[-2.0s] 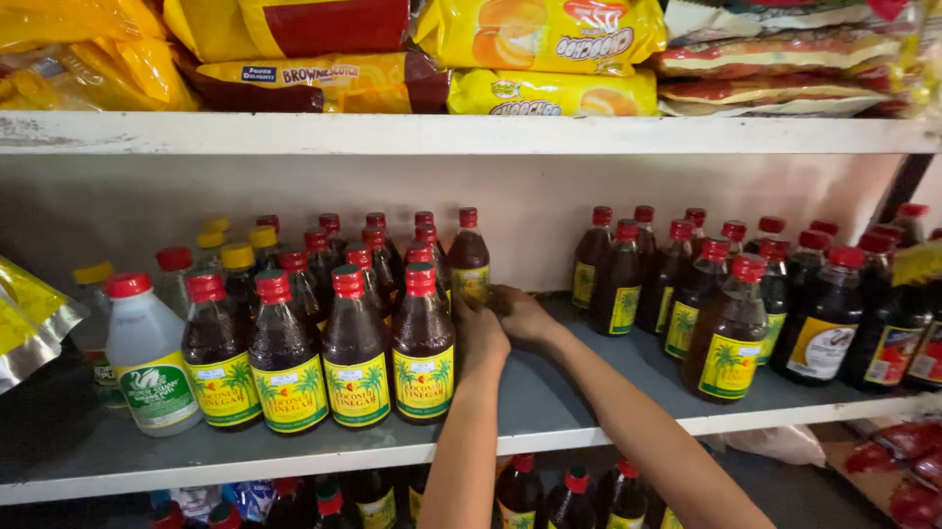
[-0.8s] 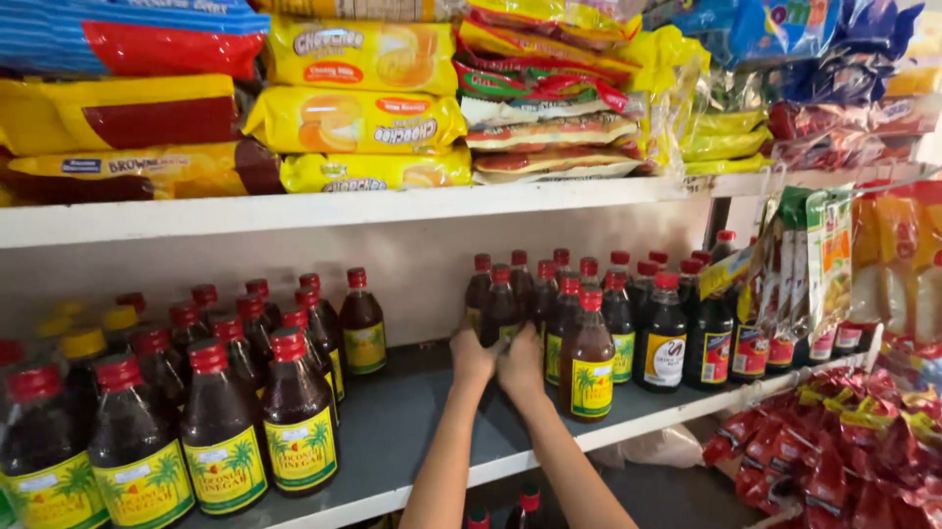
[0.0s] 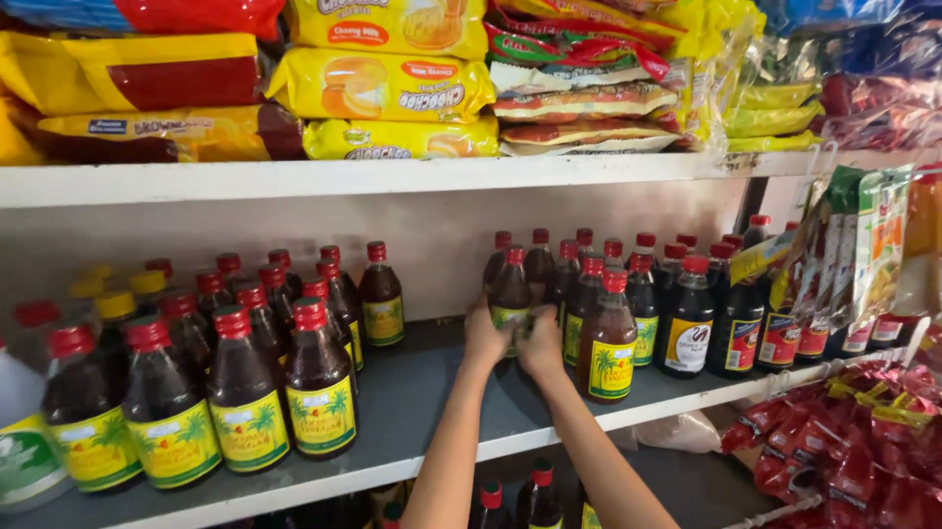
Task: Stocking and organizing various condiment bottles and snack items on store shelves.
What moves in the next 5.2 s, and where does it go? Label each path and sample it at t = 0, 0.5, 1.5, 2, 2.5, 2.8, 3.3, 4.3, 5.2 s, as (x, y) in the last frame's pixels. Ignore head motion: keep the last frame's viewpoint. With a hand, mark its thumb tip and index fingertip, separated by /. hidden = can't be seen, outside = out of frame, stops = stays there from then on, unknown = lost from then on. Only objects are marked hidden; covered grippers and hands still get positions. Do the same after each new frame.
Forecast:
red-capped coconut vinegar bottle: (509, 298) (432, 311) (366, 305) (361, 306) (364, 297) stops
red-capped coconut vinegar bottle: (496, 269) (496, 269) (496, 269) (496, 269) (496, 269) (502, 272) (503, 275) (428, 321) (373, 327)
left hand: (518, 318)/(500, 289) (439, 334)/(408, 298) (391, 356)/(370, 331) (387, 355)/(363, 332) (468, 336)/(464, 324) (498, 297)/(494, 290) (512, 304)/(477, 275) (443, 332)/(396, 292) (417, 393)/(373, 357)
right hand: (519, 326)/(538, 310) (436, 342)/(454, 315) (408, 307)/(403, 310) (407, 310)/(404, 307) (501, 305)/(512, 293) (503, 303)/(524, 266) (498, 308)/(523, 264) (445, 334)/(451, 304) (388, 357)/(411, 319)

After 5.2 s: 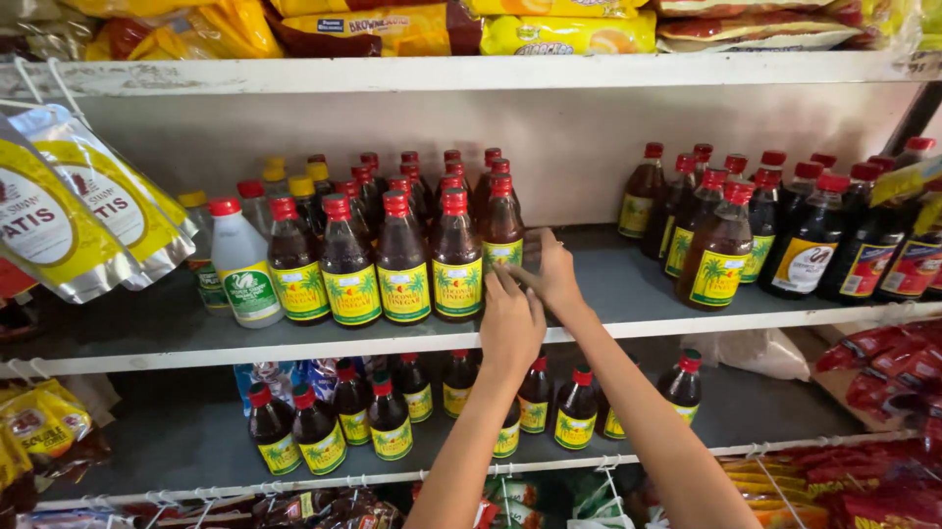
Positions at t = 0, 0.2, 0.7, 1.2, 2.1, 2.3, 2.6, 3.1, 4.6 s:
red-capped coconut vinegar bottle: (718, 248) (718, 248) (718, 248) (718, 248) (712, 250) (691, 238) (584, 235) (506, 252) (504, 244)
left hand: (533, 293)/(497, 261) (528, 293)/(495, 264) (529, 294)/(503, 268) (619, 281)/(616, 268) (693, 284)/(680, 251) (673, 274)/(655, 232) (576, 275)/(556, 233) (507, 298)/(479, 253) (505, 296)/(491, 294)
right hand: (504, 265)/(525, 234) (502, 267)/(519, 228) (504, 269)/(517, 230) (739, 249)/(768, 237) (706, 277)/(740, 248) (679, 269)/(709, 241) (578, 267)/(610, 235) (501, 280)/(530, 249) (499, 278)/(532, 238)

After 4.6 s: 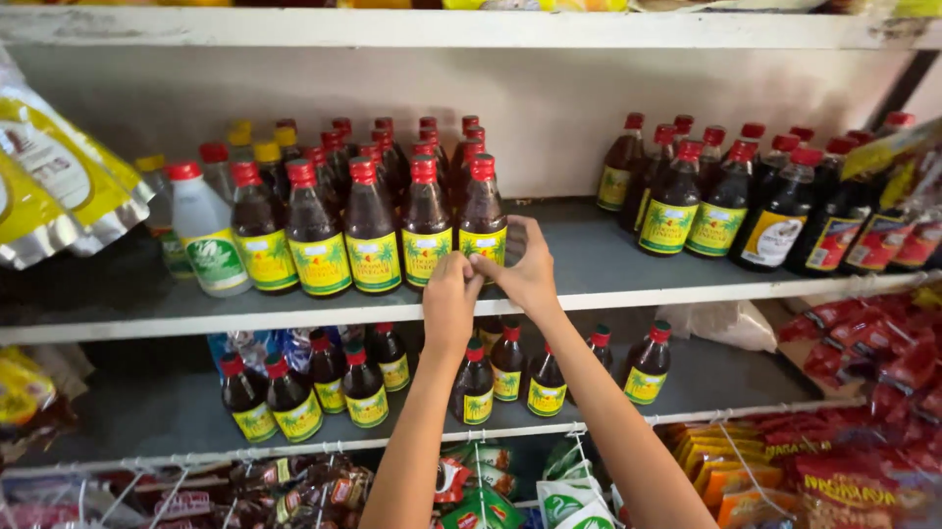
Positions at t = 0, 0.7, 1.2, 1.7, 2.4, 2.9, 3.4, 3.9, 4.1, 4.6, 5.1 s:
red-capped coconut vinegar bottle: (481, 220) (508, 250) stops
red-capped coconut vinegar bottle: (671, 200) (671, 200) (671, 200) (689, 205) (595, 205) (535, 199) (514, 199) (512, 193) (511, 206) (516, 187) (520, 190)
left hand: (479, 274)/(465, 272) (492, 274)/(466, 279) (654, 259)/(631, 266) (712, 240)/(674, 204) (612, 240)/(590, 211) (549, 258)/(528, 221) (538, 224)/(525, 223) (547, 214)/(505, 219) (546, 224)/(526, 225) (545, 227)/(543, 230) (540, 221)/(533, 229)
right hand: (474, 256)/(509, 215) (532, 248)/(550, 238) (698, 232)/(736, 212) (713, 250)/(744, 204) (606, 242)/(629, 208) (531, 230)/(559, 197) (533, 234)/(536, 224) (525, 215)/(528, 212) (530, 214)/(531, 210) (537, 238)/(533, 227) (533, 233)/(536, 219)

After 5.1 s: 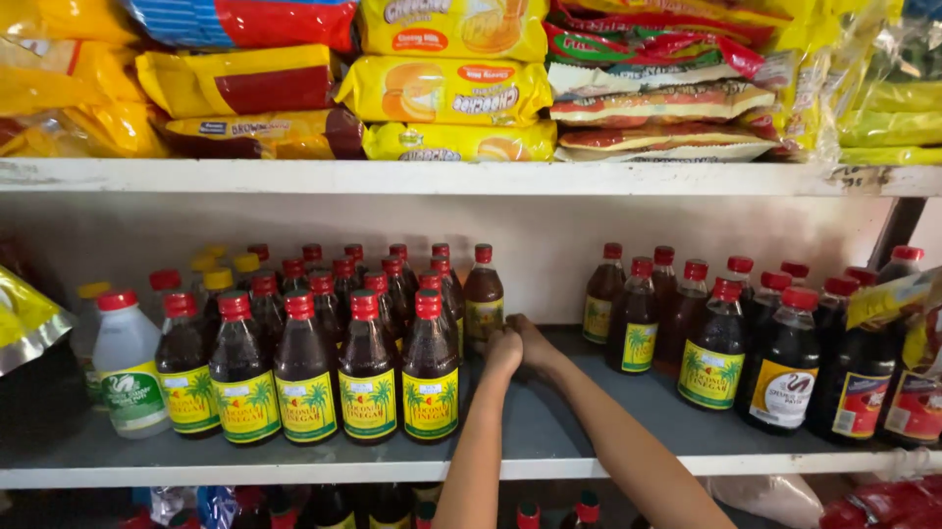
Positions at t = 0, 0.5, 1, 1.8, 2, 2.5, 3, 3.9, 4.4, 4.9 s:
red-capped coconut vinegar bottle: (634, 317) (634, 317) (634, 317) (633, 314) (630, 315) (614, 313) (609, 320) (502, 326) (499, 321) (493, 317)
left hand: (508, 326)/(504, 334) (501, 320)/(498, 328) (496, 317)/(491, 320) (620, 333)/(607, 320) (619, 336)/(620, 331) (604, 329)/(593, 324) (598, 331)/(583, 325) (504, 343)/(485, 330) (529, 361)/(513, 334) (515, 337)/(480, 339)
right hand: (492, 340)/(499, 325) (488, 336)/(497, 310) (484, 338)/(492, 308) (625, 348)/(648, 338) (617, 348)/(639, 341) (614, 347)/(637, 331) (606, 347)/(633, 324) (507, 346)/(535, 331) (521, 335)/(525, 327) (523, 319)/(528, 318)

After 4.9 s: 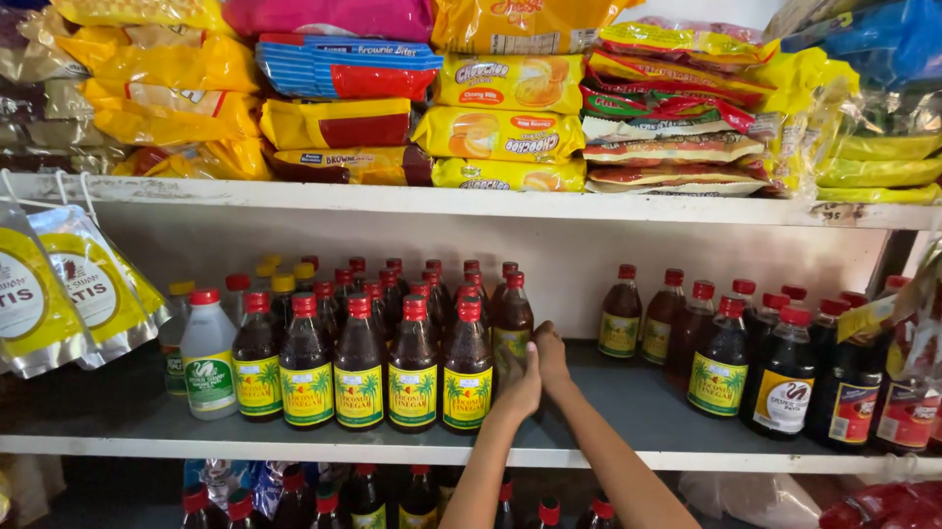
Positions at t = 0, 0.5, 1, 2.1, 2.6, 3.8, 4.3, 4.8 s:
red-capped coconut vinegar bottle: (720, 359) (720, 359) (720, 359) (730, 348) (667, 353) (529, 342) stops
left hand: (532, 344)/(499, 346) (532, 344)/(496, 344) (535, 353)/(505, 342) (725, 381)/(692, 351) (653, 375)/(633, 349) (538, 396)/(531, 375) (540, 392)/(521, 360) (537, 402)/(517, 360)
right hand: (538, 332)/(543, 331) (527, 340)/(539, 333) (528, 351)/(535, 339) (743, 390)/(755, 363) (652, 373)/(672, 359) (534, 373)/(548, 348) (531, 364)/(542, 342) (528, 366)/(540, 340)

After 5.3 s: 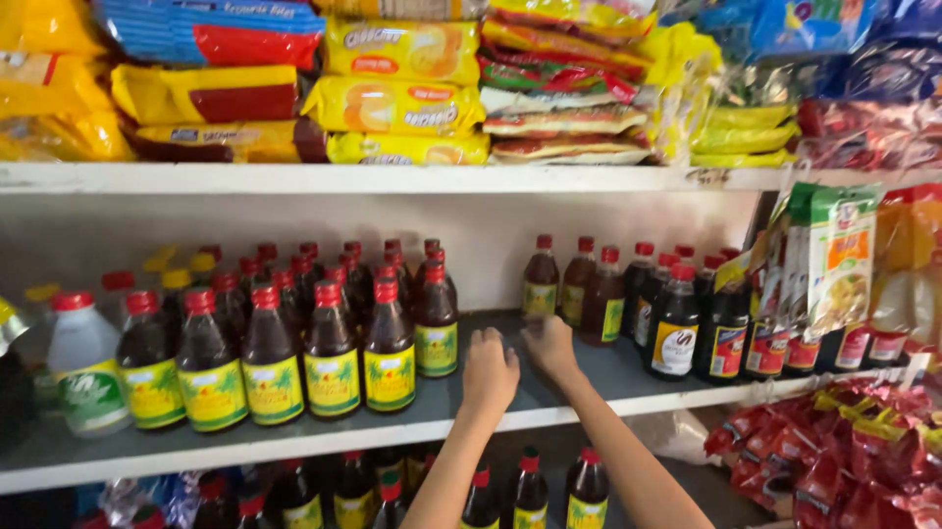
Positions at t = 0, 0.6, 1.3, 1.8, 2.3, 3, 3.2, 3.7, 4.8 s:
red-capped coconut vinegar bottle: (540, 278) (547, 269) (542, 283) (530, 301) (472, 315) (459, 308) (457, 307) (454, 303) (433, 342)
left hand: (510, 351)/(496, 339) (534, 282)/(525, 276) (538, 290)/(527, 277) (528, 326)/(502, 299) (467, 367)/(447, 326) (459, 376)/(436, 340) (458, 376)/(436, 340) (466, 368)/(462, 355) (603, 316)/(594, 292)
right hand: (522, 332)/(527, 319) (540, 303)/(562, 260) (540, 296)/(556, 262) (527, 322)/(544, 296) (459, 335)/(484, 298) (465, 349)/(475, 314) (464, 349)/(471, 316) (465, 351)/(478, 314) (599, 320)/(613, 303)

